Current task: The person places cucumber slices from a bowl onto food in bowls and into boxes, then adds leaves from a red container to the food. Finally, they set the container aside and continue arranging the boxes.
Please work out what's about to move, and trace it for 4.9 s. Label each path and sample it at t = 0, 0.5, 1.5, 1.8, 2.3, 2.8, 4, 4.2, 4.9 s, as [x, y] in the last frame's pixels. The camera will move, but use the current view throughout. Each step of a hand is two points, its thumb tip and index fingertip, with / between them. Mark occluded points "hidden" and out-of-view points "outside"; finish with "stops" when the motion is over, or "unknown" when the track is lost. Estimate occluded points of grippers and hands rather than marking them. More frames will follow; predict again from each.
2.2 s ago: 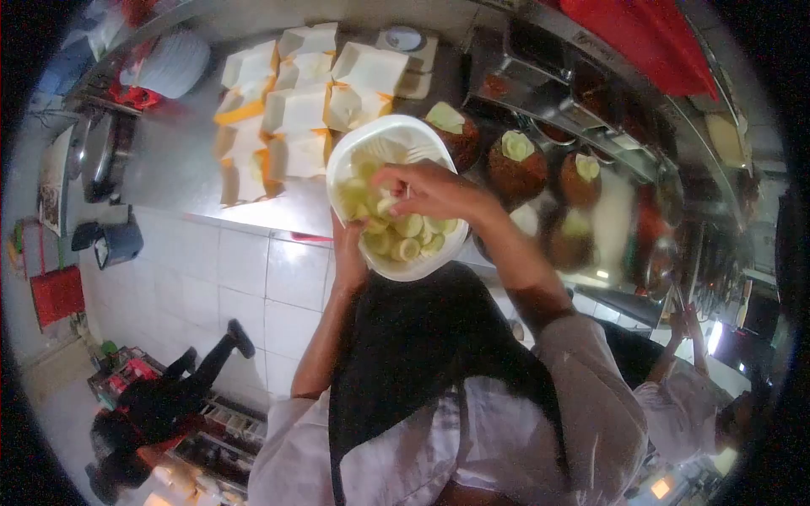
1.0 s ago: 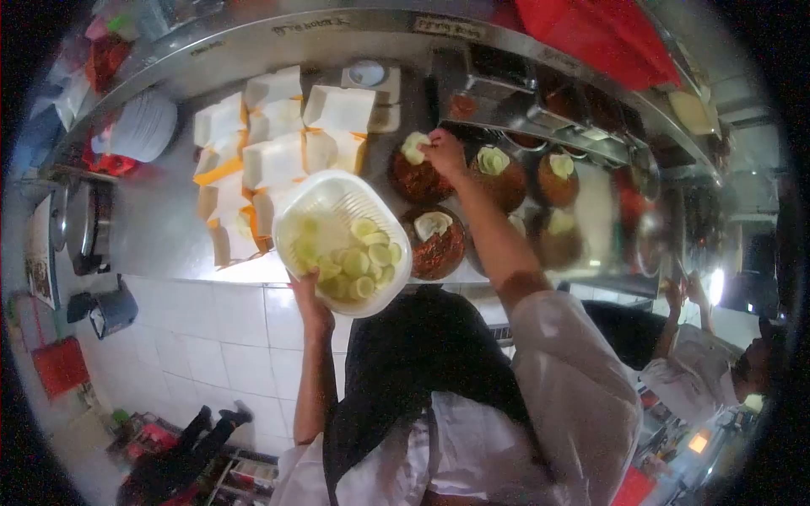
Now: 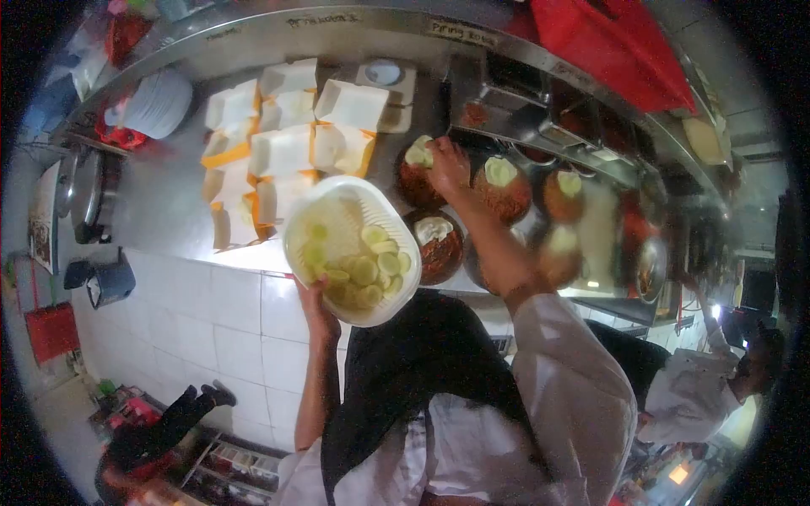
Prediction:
white plastic colander bowl: [352, 250] [352, 253] [344, 255] [338, 254] [325, 256] [337, 257] [409, 262] [425, 270] [422, 279]
cucumber slices: hidden hidden [372, 260] [434, 236] [429, 232] [426, 232] hidden hidden [454, 228]
cucumber slices: hidden hidden hidden hidden hidden hidden [402, 269] [406, 261] [506, 239]
left hand: [320, 276]/[308, 253] [323, 275]/[309, 254] [307, 272]/[312, 257] [308, 278]/[305, 262] [294, 278]/[290, 258] [304, 276]/[299, 255] [377, 277]/[369, 251] [393, 283]/[388, 262] [398, 304]/[387, 279]
right hand: [423, 160]/[430, 142] [433, 160]/[440, 149] [379, 258]/[382, 249] [444, 231]/[446, 225] [446, 224]/[448, 216] [443, 225]/[445, 220] [411, 281]/[408, 258] [414, 271]/[411, 250] [514, 241]/[520, 234]

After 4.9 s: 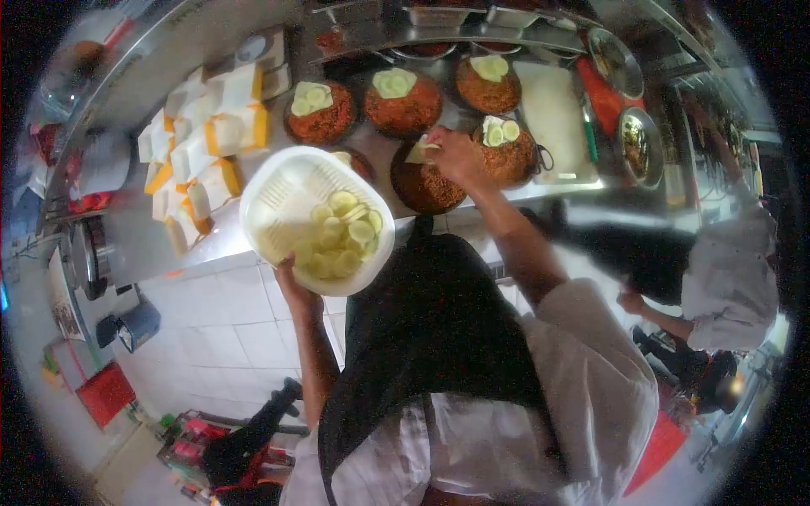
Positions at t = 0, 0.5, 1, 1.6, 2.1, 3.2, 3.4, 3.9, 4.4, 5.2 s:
white plastic colander bowl: [316, 220] [315, 221] [311, 222] [310, 225] [306, 222] [305, 220] [303, 217] [302, 213] [296, 217] [180, 272]
left hand: [287, 252]/[287, 231] [283, 253]/[285, 233] [280, 255]/[279, 236] [283, 257]/[279, 237] [276, 255]/[274, 237] [276, 251]/[272, 234] [272, 248]/[272, 231] [271, 245]/[269, 226] [268, 249]/[271, 232] [164, 292]/[165, 273]
right hand: [426, 148]/[433, 138] [438, 136]/[443, 134] [440, 152]/[434, 131] [437, 166]/[429, 140] [439, 166]/[442, 141] [437, 159]/[439, 135] [438, 164]/[438, 137] [440, 166]/[438, 141] [391, 172]/[391, 146] [173, 274]/[171, 264]

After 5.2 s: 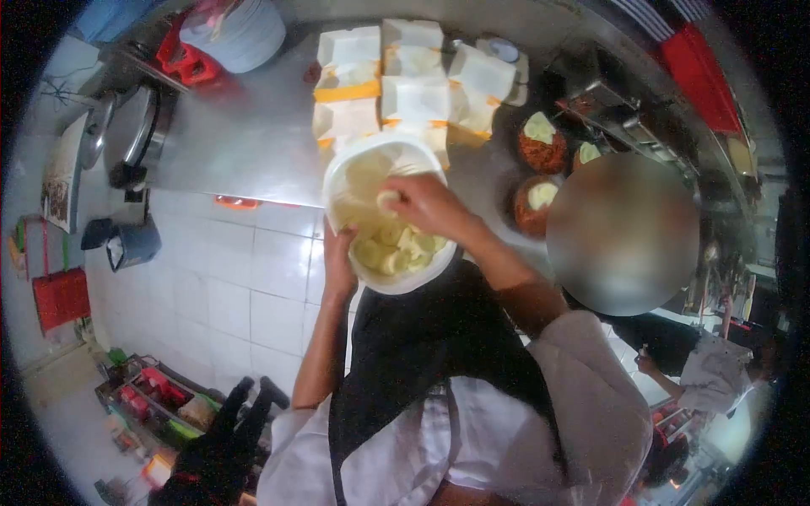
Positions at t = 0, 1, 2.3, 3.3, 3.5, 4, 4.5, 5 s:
white plastic colander bowl: [390, 213] [378, 144] [352, 141] [355, 142] [354, 145] [360, 144] [348, 144] [324, 143]
cucumber slices: [387, 200] [403, 156] [476, 121] [473, 104] stops
left hand: [351, 227]/[342, 202] [343, 127]/[337, 119] [304, 135]/[310, 138] [308, 139]/[312, 139] [308, 143]/[310, 143] [312, 140]/[316, 140] [299, 143]/[306, 141] [284, 138]/[289, 132]
right hand: [386, 211]/[384, 197] [409, 154]/[406, 148] [486, 106]/[485, 108] [477, 107]/[474, 83] [478, 107]/[477, 87] [483, 101]/[483, 92] [480, 86]/[479, 75] [362, 164]/[350, 149]

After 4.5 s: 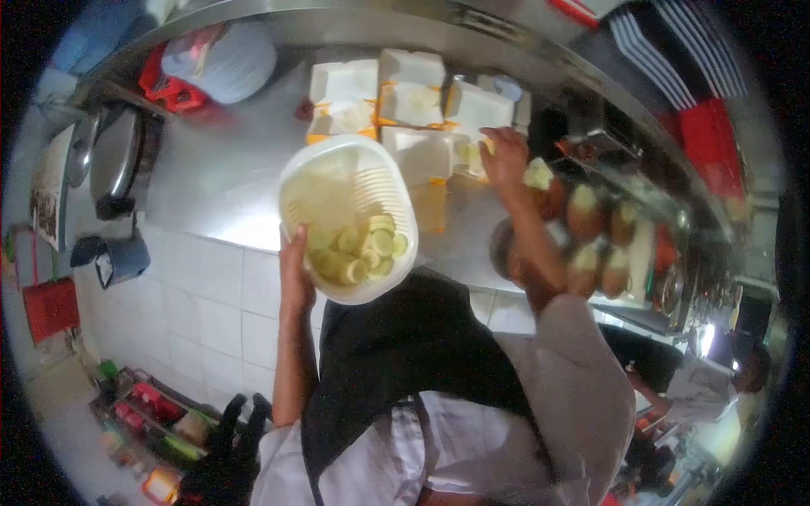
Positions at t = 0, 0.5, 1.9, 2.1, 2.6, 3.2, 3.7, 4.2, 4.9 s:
white plastic colander bowl: [348, 219] [323, 217] [279, 207] [273, 208] [260, 222] [249, 222] [249, 219] [250, 216] [237, 212]
cucumber slices: hidden [350, 220] [430, 188] stops
cucumber slices: hidden hidden hidden hidden [282, 236] [265, 251] [276, 224] [256, 237] [358, 206]
left hand: [298, 224]/[303, 210] [281, 215]/[284, 198] [231, 209]/[246, 198] [224, 212]/[240, 203] [220, 225]/[232, 211] [218, 219]/[225, 203] [217, 216]/[223, 201] [217, 213]/[225, 198] [201, 218]/[213, 207]
right hand: [485, 140]/[485, 128] [362, 237]/[350, 220] [446, 190]/[450, 181] [407, 193]/[409, 182] [277, 236]/[273, 222] [246, 258]/[251, 242] [255, 235]/[252, 215] [238, 244]/[239, 226] [349, 206]/[349, 196]

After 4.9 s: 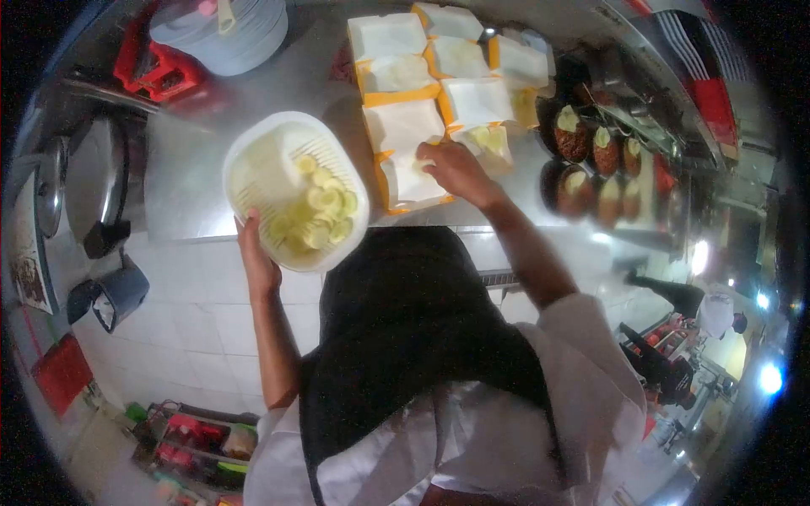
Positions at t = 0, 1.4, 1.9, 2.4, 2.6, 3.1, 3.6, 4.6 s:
white plastic colander bowl: [296, 191] [307, 198] [302, 198] [322, 182] [328, 175] [311, 180] [319, 187] hidden
cucumber slices: hidden hidden hidden [322, 212] [331, 211] [403, 78] [402, 66] [393, 59]
left hand: [252, 208]/[256, 193] [262, 213]/[261, 195] [259, 209]/[258, 191] [281, 194]/[274, 176] [284, 189]/[279, 171] [266, 205]/[266, 190] [271, 214]/[277, 201] unknown
right hand: [426, 163]/[424, 152] [431, 159]/[429, 146] [396, 160]/[400, 142] [330, 233]/[325, 223] [344, 229]/[336, 221] [408, 77]/[408, 68] [400, 53]/[404, 49] [383, 40]/[385, 37]

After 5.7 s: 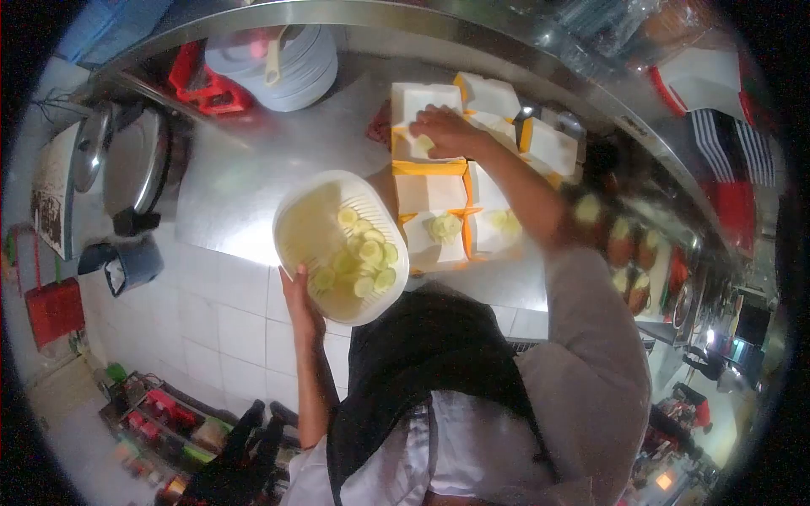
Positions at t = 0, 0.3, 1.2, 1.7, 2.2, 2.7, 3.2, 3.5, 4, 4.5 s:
white plastic colander bowl: [340, 247] [341, 248] [343, 243] [396, 224] [415, 227] [391, 230] [385, 237] [384, 237] [383, 241] [378, 243]
cucumber slices: [424, 140] [431, 143] [439, 145] stops
cucumber slices: hidden hidden hidden [399, 265] [432, 241] [497, 130] [490, 131] [489, 138] stops
left hand: [300, 262]/[295, 245] [302, 262]/[295, 246] [300, 262]/[298, 246] [356, 227]/[349, 207] [380, 228]/[368, 206] [349, 238]/[340, 219] [344, 247]/[342, 234] [345, 249]/[341, 234] [342, 251]/[337, 236] [339, 255]/[333, 238]
right hand: [433, 145]/[414, 136] [444, 150]/[426, 137] [405, 182]/[399, 165] [403, 267]/[404, 251] [435, 244]/[437, 232] [500, 116]/[502, 113] [497, 118]/[498, 116] [504, 117]/[504, 116] [504, 127]/[502, 119] [494, 143]/[490, 124]

